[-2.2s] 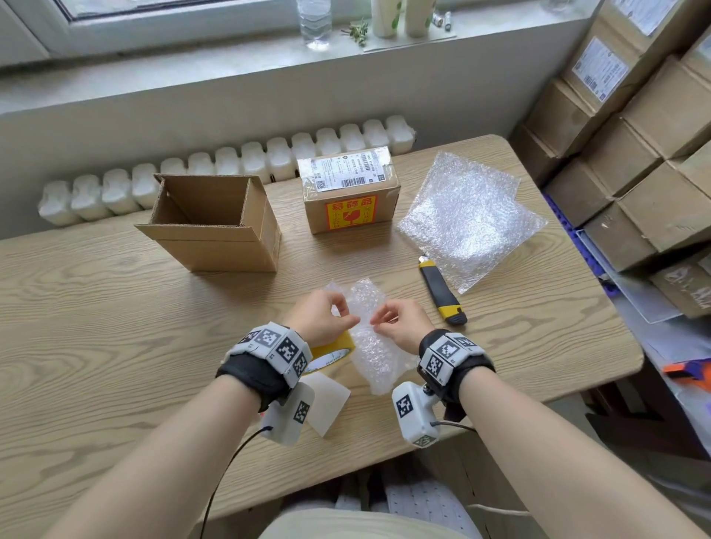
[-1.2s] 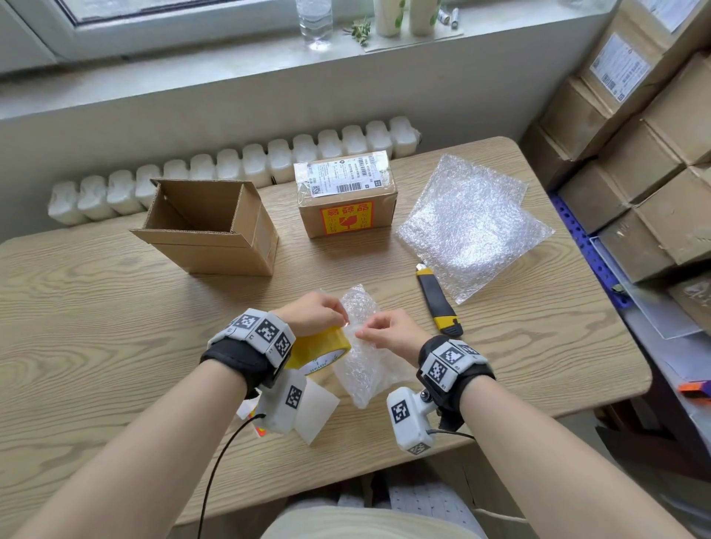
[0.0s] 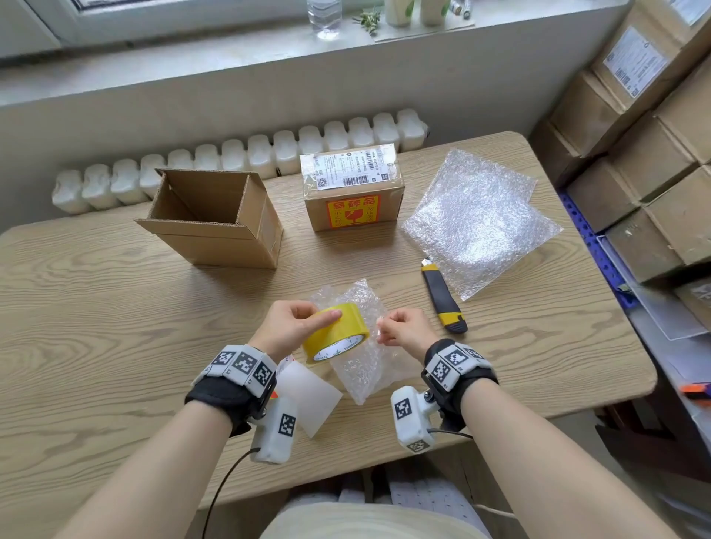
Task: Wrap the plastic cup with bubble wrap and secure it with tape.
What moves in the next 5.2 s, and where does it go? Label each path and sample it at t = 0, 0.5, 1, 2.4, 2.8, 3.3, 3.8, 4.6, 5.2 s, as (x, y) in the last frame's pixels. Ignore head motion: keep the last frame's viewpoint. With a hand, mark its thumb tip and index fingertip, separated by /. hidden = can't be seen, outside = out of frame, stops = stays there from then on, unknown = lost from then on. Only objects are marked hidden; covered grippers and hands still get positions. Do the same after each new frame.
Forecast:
bubble-wrapped plastic cup: (368, 348) (363, 351) (359, 344) (364, 344) (365, 344) (364, 339) (349, 345) stops
yellow tape roll: (336, 332) (326, 343) (322, 340) (330, 331) (324, 333) (287, 354) (300, 344) (294, 354) (294, 355)
black and yellow utility knife: (442, 297) (442, 297) (442, 297) (442, 297) (442, 297) (442, 297) (438, 291) (421, 303) (373, 353)
left hand: (343, 312)/(325, 331) (327, 328)/(311, 335) (324, 325)/(308, 333) (337, 320)/(316, 332) (333, 318)/(313, 333) (313, 323)/(324, 321) (334, 321)/(334, 322) (310, 332)/(322, 330) (324, 320)/(317, 327)
right hand: (379, 322)/(384, 329) (366, 330)/(385, 339) (351, 362)/(341, 321) (359, 327)/(353, 317) (361, 329)/(356, 317) (368, 326)/(361, 313) (431, 300)/(438, 287) (420, 333)/(423, 310) (366, 375)/(358, 362)

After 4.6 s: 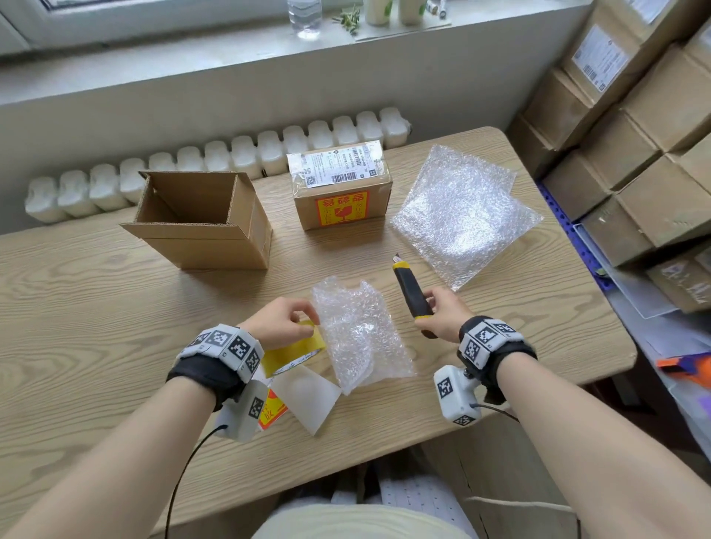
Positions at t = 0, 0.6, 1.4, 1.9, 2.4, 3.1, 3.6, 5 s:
yellow tape roll: (293, 351) (296, 350) (298, 348) (294, 353) (275, 361) (279, 368) (283, 366) (279, 358)
black and yellow utility knife: (413, 296) (366, 350) (348, 373) (344, 375) (370, 369) (397, 307) (357, 346) (360, 350)
left hand: (308, 329)/(320, 326) (321, 316)/(314, 324) (318, 316)/(318, 321) (314, 322)/(314, 329) (297, 329)/(295, 336) (304, 334)/(296, 340) (304, 330)/(302, 335) (302, 325)/(299, 331)
right hand: (415, 324)/(417, 302) (366, 367)/(357, 355) (343, 371)/(339, 375) (337, 368)/(339, 380) (372, 377)/(361, 373) (389, 318)/(398, 293) (338, 343)/(344, 353) (340, 351)/(351, 355)

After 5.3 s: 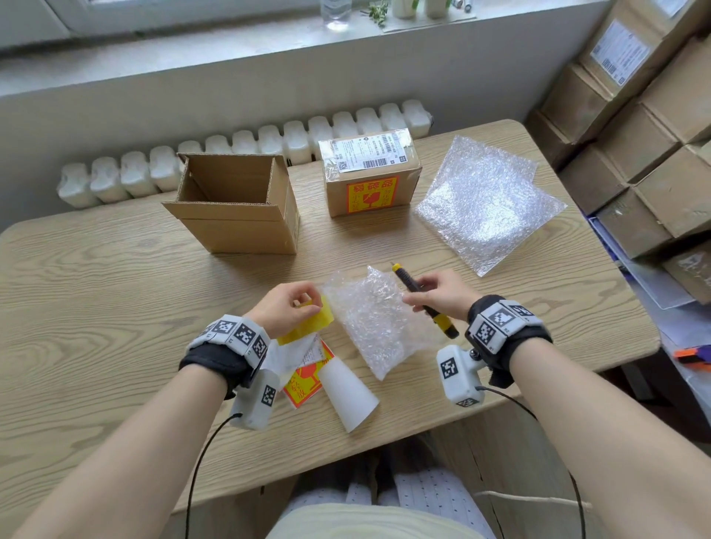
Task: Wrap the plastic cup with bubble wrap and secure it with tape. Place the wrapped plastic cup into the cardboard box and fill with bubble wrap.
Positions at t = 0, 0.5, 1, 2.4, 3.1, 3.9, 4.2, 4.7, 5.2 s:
bubble-wrapped plastic cup: (378, 321) (378, 321) (378, 321) (392, 307) (404, 314) (413, 327) stops
yellow tape roll: (307, 321) (297, 301) (303, 280) (317, 305) stops
black and yellow utility knife: (424, 301) (434, 294) (431, 295) (472, 311) stops
open cardboard box: (235, 204) (235, 204) (235, 204) (235, 204) (235, 204) (237, 206) (241, 207) (240, 210) (308, 230)
left hand: (318, 309)/(318, 310) (306, 299)/(301, 296) (308, 290)/(302, 270) (375, 302)/(364, 292) (320, 307)/(326, 301) (238, 216)/(238, 213) (186, 183)/(194, 185) (185, 213)/(178, 184) (264, 235)/(242, 211)
right hand: (402, 299)/(406, 296) (433, 310)/(439, 306) (428, 320)/(438, 303) (389, 306)/(400, 297) (414, 321)/(425, 295) (310, 208)/(314, 196) (264, 185)/(268, 170) (284, 196)/(278, 181) (370, 221)/(363, 189)

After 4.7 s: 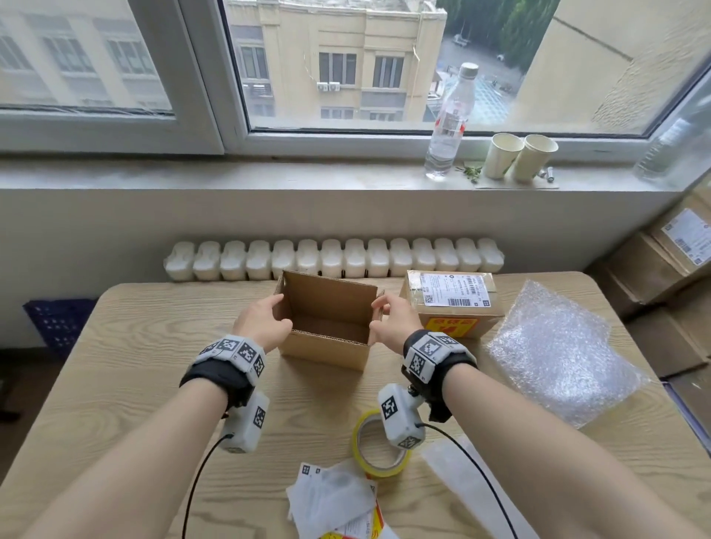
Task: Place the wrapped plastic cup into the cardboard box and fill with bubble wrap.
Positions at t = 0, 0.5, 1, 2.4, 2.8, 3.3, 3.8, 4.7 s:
bubble-wrapped plastic cup: (472, 483) (472, 483) (472, 483) (482, 486) (494, 475) (521, 363) (452, 319) (431, 365)
open cardboard box: (325, 320) (392, 360) (455, 374) (460, 375) (460, 375) (454, 391) (447, 377) (448, 377)
left hand: (283, 321)/(282, 291) (359, 365)/(339, 334) (425, 370)/(410, 345) (465, 488)/(470, 463) (484, 474)/(488, 462) (467, 376)/(452, 382) (417, 359)/(416, 352) (415, 378)/(405, 343)
right hand: (376, 323)/(372, 307) (459, 368)/(453, 333) (514, 366)/(506, 350) (498, 504)/(516, 467) (507, 511)/(519, 486) (558, 415)/(571, 361) (488, 366)/(504, 309) (473, 381)/(469, 362)

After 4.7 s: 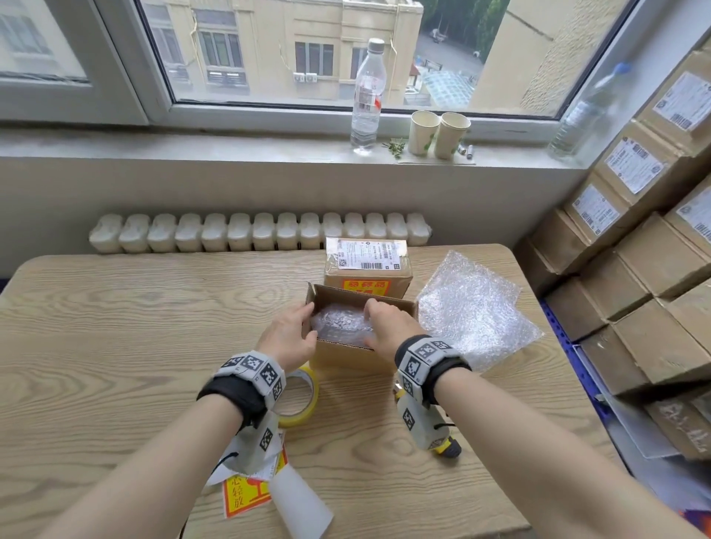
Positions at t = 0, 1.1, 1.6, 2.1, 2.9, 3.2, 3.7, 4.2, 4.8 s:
bubble-wrapped plastic cup: (342, 323) (362, 325) stops
bubble wrap sheet: (478, 315) (478, 315) (478, 315) (485, 308) (514, 298) (476, 273) (404, 253) (375, 289) (376, 285)
left hand: (315, 330)/(311, 300) (429, 310)/(429, 297) (481, 335)/(476, 327) (494, 353)/(481, 335) (492, 271)/(487, 273) (442, 256)/(444, 259) (355, 243)/(356, 241) (323, 263)/(323, 246) (352, 267)/(351, 246)
right hand: (369, 332)/(367, 315) (462, 310)/(468, 306) (502, 338)/(500, 326) (507, 336)/(494, 332) (524, 290)/(540, 245) (498, 282)/(542, 245) (451, 279)/(464, 267) (434, 275)/(435, 260) (413, 237)/(413, 235)

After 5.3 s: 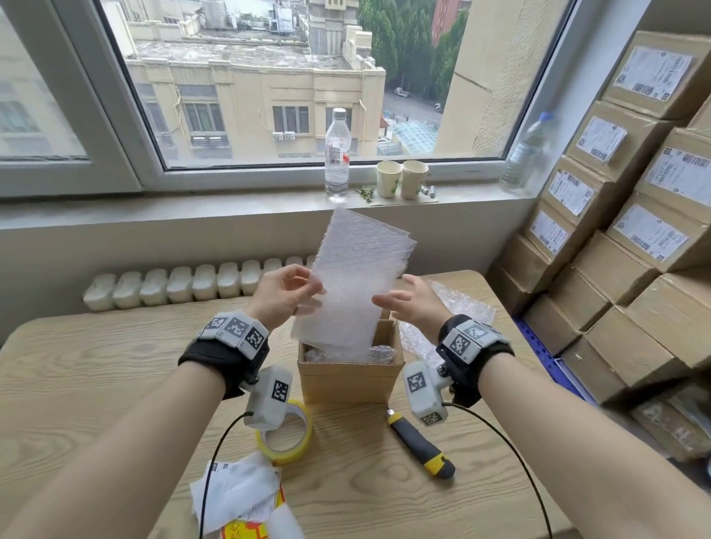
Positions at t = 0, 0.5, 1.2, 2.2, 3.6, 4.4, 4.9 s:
open cardboard box: (349, 365) (349, 365) (349, 365) (343, 361) (344, 353) (342, 347) (344, 347)
bubble wrap sheet: (353, 280) (345, 298) (355, 326) (331, 343) (322, 351) (309, 347) (315, 348)
left hand: (321, 282)/(319, 283) (310, 311)/(310, 294) (324, 315)/(315, 300) (312, 380)/(303, 341) (311, 373)/(307, 347) (307, 365)/(305, 363) (309, 369)/(292, 380)
right hand: (368, 299)/(398, 279) (373, 307)/(369, 299) (370, 325)/(372, 315) (349, 329)/(346, 319) (336, 366)/(335, 336) (319, 371)/(308, 369) (336, 365)/(322, 362)

